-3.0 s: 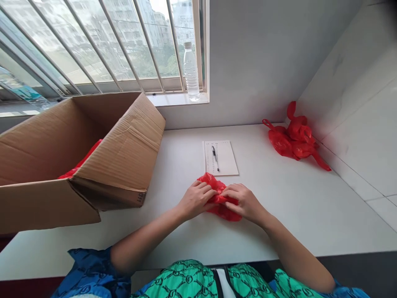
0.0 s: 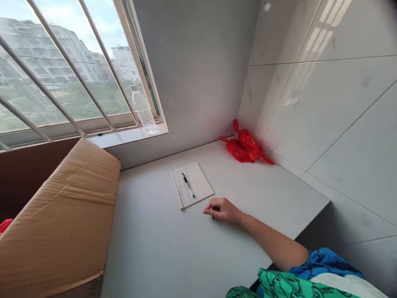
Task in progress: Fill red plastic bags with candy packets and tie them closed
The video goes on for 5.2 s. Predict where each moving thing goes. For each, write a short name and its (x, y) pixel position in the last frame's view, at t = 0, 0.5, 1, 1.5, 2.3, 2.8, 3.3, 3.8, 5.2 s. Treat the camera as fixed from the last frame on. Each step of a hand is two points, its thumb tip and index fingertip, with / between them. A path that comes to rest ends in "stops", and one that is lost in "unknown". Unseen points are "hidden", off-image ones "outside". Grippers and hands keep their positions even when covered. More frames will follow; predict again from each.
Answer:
red plastic bag: (235, 150) (234, 148) (233, 162) (188, 233) (185, 234) (190, 247) (189, 261) (181, 292) (197, 252)
right hand: (207, 210)/(208, 214) (232, 155)/(237, 149) (237, 164)/(238, 162) (205, 197)/(196, 197) (214, 207)/(212, 211) (208, 218)/(206, 218) (215, 215)/(213, 209) (223, 261)/(213, 257) unknown

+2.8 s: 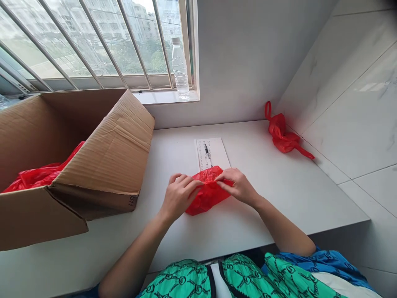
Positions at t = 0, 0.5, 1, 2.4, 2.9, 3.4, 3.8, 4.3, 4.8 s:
red plastic bag: (206, 192) (207, 195) (204, 205) (207, 202) stops
red candy packet with white dots: hidden hidden hidden hidden hidden (194, 175) (194, 174) (196, 189) (200, 191)
red candy packet with white dots: hidden hidden hidden hidden hidden (213, 177) (213, 176) (218, 181) (220, 183)
left hand: (199, 186)/(202, 185) (179, 187)/(186, 191) (168, 204)/(165, 222) (192, 211)/(195, 197) (194, 196)/(193, 190) (193, 177)/(197, 176) (194, 180)/(199, 173) (200, 192)/(200, 197) (201, 194)/(197, 201)
right hand: (221, 181)/(219, 181) (230, 179)/(229, 175) (234, 210)/(225, 204) unknown

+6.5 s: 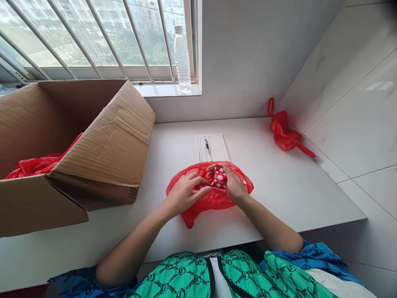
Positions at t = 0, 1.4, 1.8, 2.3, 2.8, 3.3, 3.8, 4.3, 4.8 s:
red plastic bag: (208, 194) (208, 194) (207, 192) (208, 187) (206, 187) (212, 189) (201, 181) (204, 180) (199, 181)
left hand: (210, 188)/(209, 188) (201, 185)/(192, 190) (190, 196)/(190, 197) (189, 196)/(195, 185) (186, 221)/(200, 205) (178, 204)/(182, 206) (164, 108)/(172, 115) (205, 158)/(195, 131) (191, 149)/(189, 160)

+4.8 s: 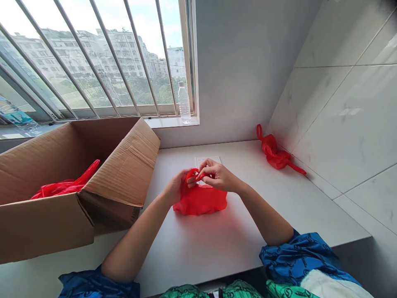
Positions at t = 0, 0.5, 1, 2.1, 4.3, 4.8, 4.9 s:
red plastic bag: (200, 197) (200, 199) (200, 202) (200, 208) hidden hidden hidden
left hand: (193, 170)/(192, 179) (198, 175)/(199, 174) (172, 188)/(169, 179) (200, 209)/(199, 192) unknown
right hand: (204, 178)/(200, 183) (206, 179)/(205, 181) (243, 203)/(236, 195) (199, 215)/(198, 193) (227, 205)/(223, 209) unknown

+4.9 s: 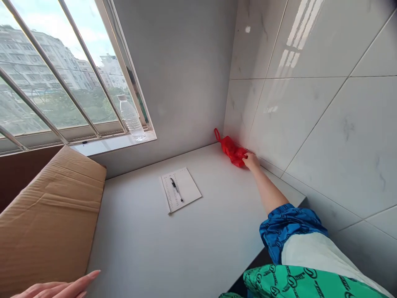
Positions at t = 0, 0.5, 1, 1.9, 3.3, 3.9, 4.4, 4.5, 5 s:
red plastic bag: (240, 157) (211, 195) (182, 232) (181, 224) (168, 242) (172, 236) (185, 235) (185, 236) (196, 222)
right hand: (242, 156)/(245, 155) (222, 175)/(212, 172) (188, 217)/(187, 215) (206, 199)/(207, 202) (175, 245)/(181, 245) (171, 241)/(175, 245) (208, 247)/(191, 218) (202, 234)/(190, 221) (202, 225)/(204, 225)

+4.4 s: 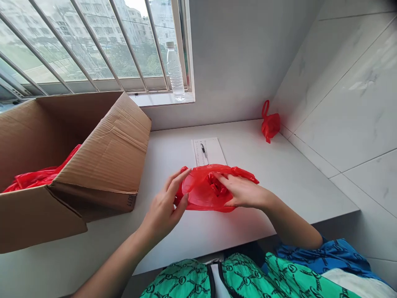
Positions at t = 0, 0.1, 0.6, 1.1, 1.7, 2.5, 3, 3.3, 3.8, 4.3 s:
red plastic bag: (210, 189) (210, 189) (218, 183) (216, 184) (218, 186) (215, 185) (211, 187) (209, 187) (204, 185) (200, 187)
left hand: (188, 195)/(191, 171) (188, 192)/(194, 176) (217, 191)/(213, 194) (208, 187)/(204, 189) (211, 186)/(208, 190) (206, 181)/(205, 185) (204, 186)/(206, 183) (204, 184)/(201, 187) (197, 183)/(198, 186) (189, 184)/(188, 188)
right hand: (226, 205)/(215, 178) (223, 193)/(214, 180) (222, 187)/(224, 188) (220, 178)/(218, 173) (229, 178)/(227, 179) (225, 180)/(218, 184) (217, 183)/(215, 186) (218, 182)/(214, 185) (209, 183)/(205, 184) (204, 188)/(200, 185)

